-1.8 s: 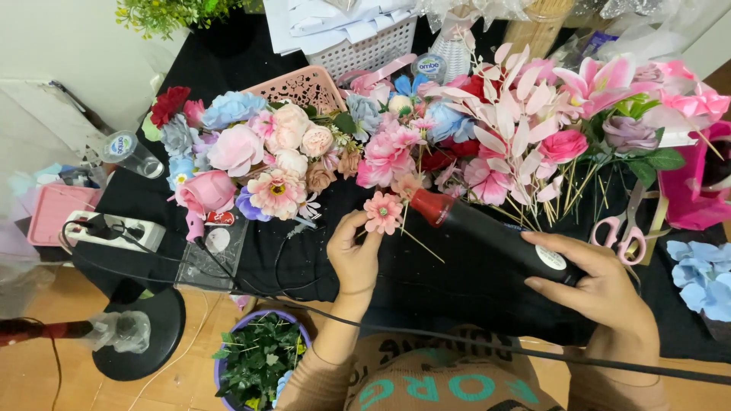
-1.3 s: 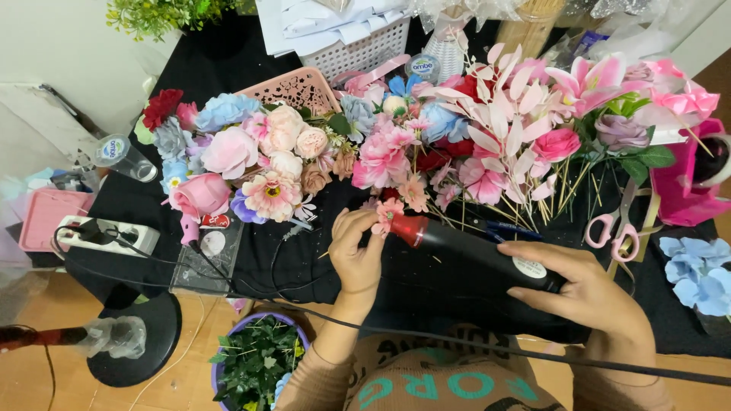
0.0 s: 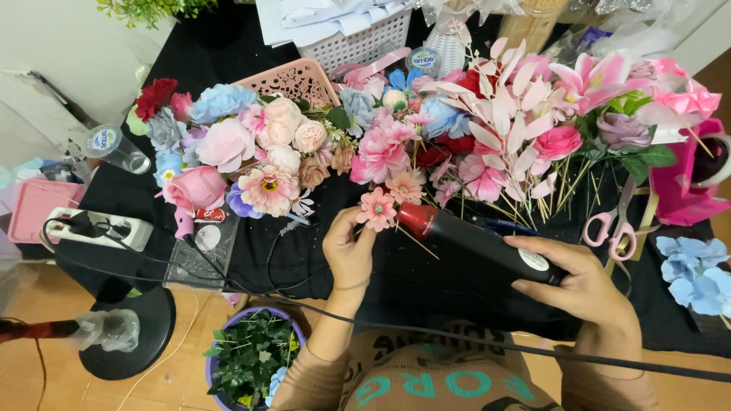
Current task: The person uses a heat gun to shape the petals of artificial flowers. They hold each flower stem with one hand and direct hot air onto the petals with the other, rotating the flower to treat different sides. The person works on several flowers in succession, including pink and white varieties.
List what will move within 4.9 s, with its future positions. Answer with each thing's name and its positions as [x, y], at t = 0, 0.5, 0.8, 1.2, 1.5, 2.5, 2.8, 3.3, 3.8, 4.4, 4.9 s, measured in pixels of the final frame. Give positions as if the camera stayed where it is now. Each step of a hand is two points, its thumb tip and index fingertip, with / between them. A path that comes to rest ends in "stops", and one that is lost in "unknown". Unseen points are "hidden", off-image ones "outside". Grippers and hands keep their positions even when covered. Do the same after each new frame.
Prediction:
black heat gun with red nozzle: [480, 248] [485, 247] [445, 271] [423, 260] [421, 257] [446, 241] [466, 227] [468, 244] [483, 250] stops
peach-pink two-blossom flower sprig: [388, 201] [359, 193] [349, 192] [349, 196] [355, 197] [369, 192] [371, 194] [369, 213] [364, 221] [366, 231] [375, 233]
left hand: [374, 219]/[371, 211] [357, 208]/[357, 206] [352, 206]/[351, 197] [355, 208]/[351, 201] [354, 203]/[349, 201] [372, 205]/[367, 199] [370, 212]/[365, 205] [370, 220]/[361, 215] [368, 226]/[354, 205] [381, 233]/[378, 226] [390, 235]/[390, 226]
right hand: [517, 285]/[511, 242] [521, 286]/[513, 244] [471, 299]/[461, 262] [447, 292]/[437, 254] [449, 287]/[440, 252] [473, 276]/[472, 238] [491, 270]/[495, 231] [498, 283]/[497, 244] [518, 291]/[511, 250] [524, 288]/[510, 249] [525, 285]/[511, 244]

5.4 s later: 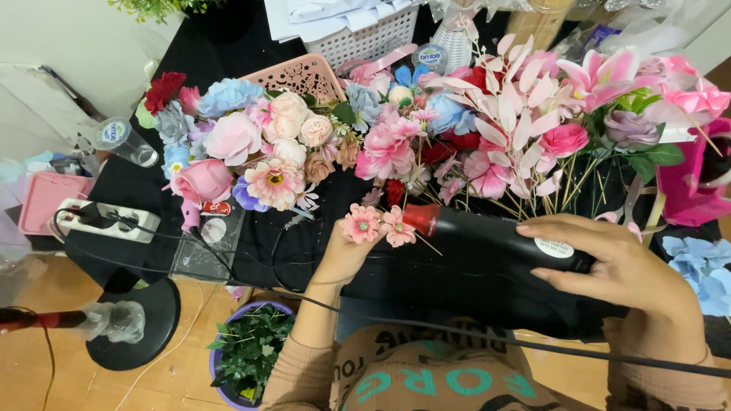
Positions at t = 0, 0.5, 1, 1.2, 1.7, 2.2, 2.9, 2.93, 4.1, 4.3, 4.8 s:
black heat gun with red nozzle: [496, 239] [487, 230] [509, 222] [491, 227] [503, 222] [506, 221] [502, 218] [506, 219] [515, 224] [506, 235] [517, 243]
peach-pink two-blossom flower sprig: [378, 226] [383, 225] [381, 220] [385, 223] [383, 218] [385, 221] [385, 220] [385, 219] [374, 211] [372, 210] [366, 213]
left hand: [386, 229]/[387, 227] [390, 229]/[392, 222] [390, 224]/[389, 217] [394, 226]/[394, 217] [392, 222]/[391, 218] [393, 223]/[394, 217] [392, 226]/[394, 210] [392, 226]/[394, 209] [382, 213]/[380, 197] [376, 212]/[375, 199] [374, 209]/[373, 202]
right hand: [542, 276]/[520, 232] [530, 268]/[508, 221] [556, 265]/[537, 212] [536, 265]/[515, 218] [548, 263]/[527, 213] [552, 262]/[531, 211] [548, 260]/[526, 210] [552, 262]/[529, 212] [561, 269]/[548, 220] [553, 277]/[530, 229] [566, 285]/[545, 239]

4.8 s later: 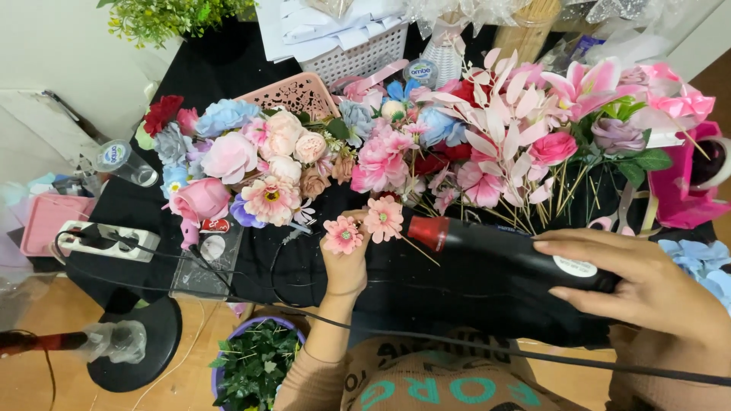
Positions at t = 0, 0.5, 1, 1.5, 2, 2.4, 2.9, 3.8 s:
black heat gun with red nozzle: [512, 253] [513, 246] [494, 233] [479, 237] [506, 240] [500, 246] [505, 235] [496, 244]
peach-pink two-blossom flower sprig: [363, 227] [368, 231] [383, 235] [389, 232] [385, 228] [385, 233] stops
left hand: [370, 223]/[369, 216] [374, 228]/[374, 222] [391, 233]/[389, 226] [397, 235]/[407, 234] [389, 232]/[389, 220] [389, 235]/[391, 229] [382, 237]/[386, 224] [393, 238]/[398, 232]
right hand: [562, 294]/[539, 249] [560, 291]/[539, 241] [539, 275]/[522, 229] [525, 279]/[507, 234] [550, 283]/[537, 237] [546, 286]/[525, 239] [549, 280]/[530, 230] [544, 282]/[518, 235]

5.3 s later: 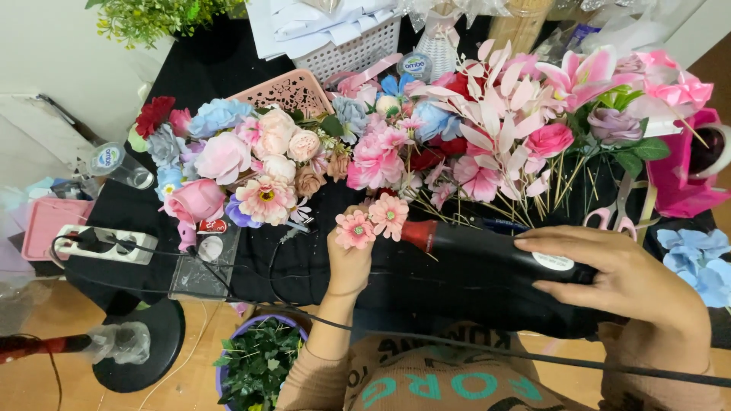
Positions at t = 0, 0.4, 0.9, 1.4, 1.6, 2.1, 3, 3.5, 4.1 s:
black heat gun with red nozzle: [497, 251] [498, 259] [510, 238] [496, 244] [492, 244] [501, 244] [465, 253] [455, 242] [454, 241]
peach-pink two-blossom flower sprig: [371, 223] [381, 222] [389, 198] [392, 205] [392, 205] [389, 207] [340, 212] [382, 211] [430, 210]
left hand: [374, 222]/[370, 223] [378, 225]/[384, 218] [387, 217]/[396, 219] [386, 220]/[396, 206] [386, 222]/[394, 206] [381, 223]/[395, 216] [359, 228]/[358, 215] [380, 224]/[367, 215] [416, 219]/[410, 222]
right hand: [544, 290]/[519, 245] [547, 294]/[521, 252] [549, 280]/[541, 235] [537, 286]/[525, 242] [532, 285]/[517, 241] [541, 286]/[529, 240] [489, 289]/[484, 254] [460, 264]/[464, 226] [407, 245]/[414, 234]

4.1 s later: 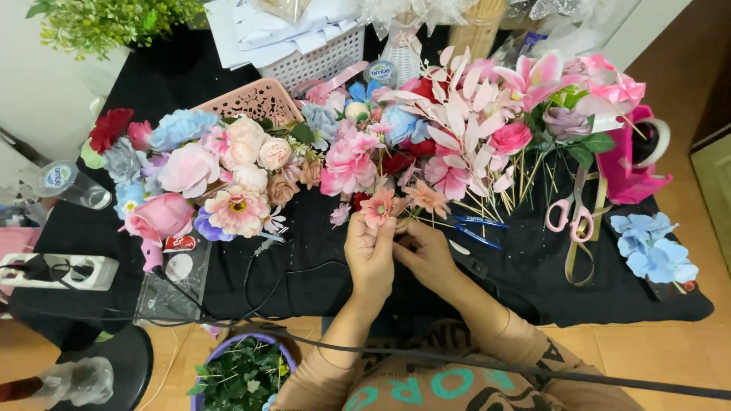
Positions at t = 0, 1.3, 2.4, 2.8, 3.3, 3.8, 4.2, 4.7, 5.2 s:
black heat gun with red nozzle: [463, 256] [463, 256] [463, 256] [463, 256] [463, 256] [413, 245] [437, 235] [432, 224] [426, 225]
peach-pink two-blossom flower sprig: [400, 205] [406, 203] [443, 155] [390, 94] stops
left hand: [387, 217]/[381, 220] [403, 227]/[395, 229] [363, 224]/[358, 219] [317, 222]/[320, 218] [318, 223]/[322, 219] [319, 228]/[323, 219] [234, 256]/[236, 250] [194, 190]/[187, 180] [177, 181]/[181, 175]
right hand: [381, 243]/[387, 233] [400, 250]/[400, 246] [439, 206]/[442, 198] [394, 152]/[399, 130] [404, 170]/[405, 152] [440, 274]/[437, 231] [466, 259]/[462, 223] [464, 241]/[444, 214] [457, 242]/[435, 228]

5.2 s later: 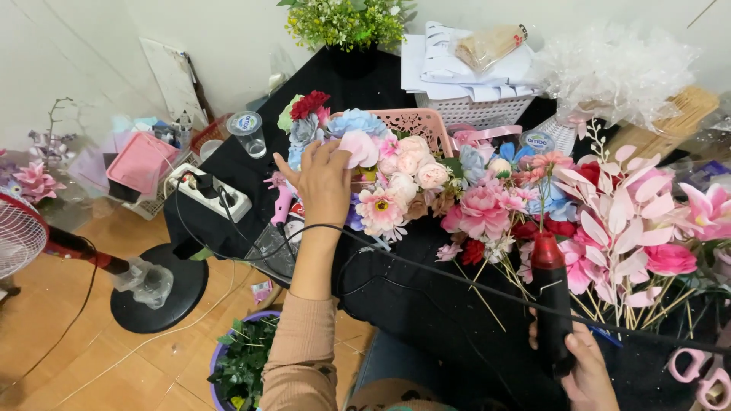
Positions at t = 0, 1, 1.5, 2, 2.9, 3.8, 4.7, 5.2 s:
black heat gun with red nozzle: [552, 303] [559, 308] [536, 312] [526, 311] [548, 279] [586, 340] [590, 357] [613, 352]
pale pink artificial rose: [356, 150] [506, 232] [527, 247] [518, 251] [546, 337] [504, 264] [513, 277] [505, 279]
left hand: [343, 166]/[350, 163] [491, 247]/[492, 237] [504, 259]/[512, 238] [512, 273]/[479, 234] [544, 341]/[550, 320] [479, 263]/[490, 269] [483, 269]/[493, 270] [467, 271]/[490, 268]
right hand: [566, 333]/[539, 308] [577, 367]/[556, 317] [551, 349]/[533, 310] [531, 328]/[527, 307] [546, 326]/[546, 308] [605, 401]/[620, 348] outside/[631, 369] outside/[652, 360]

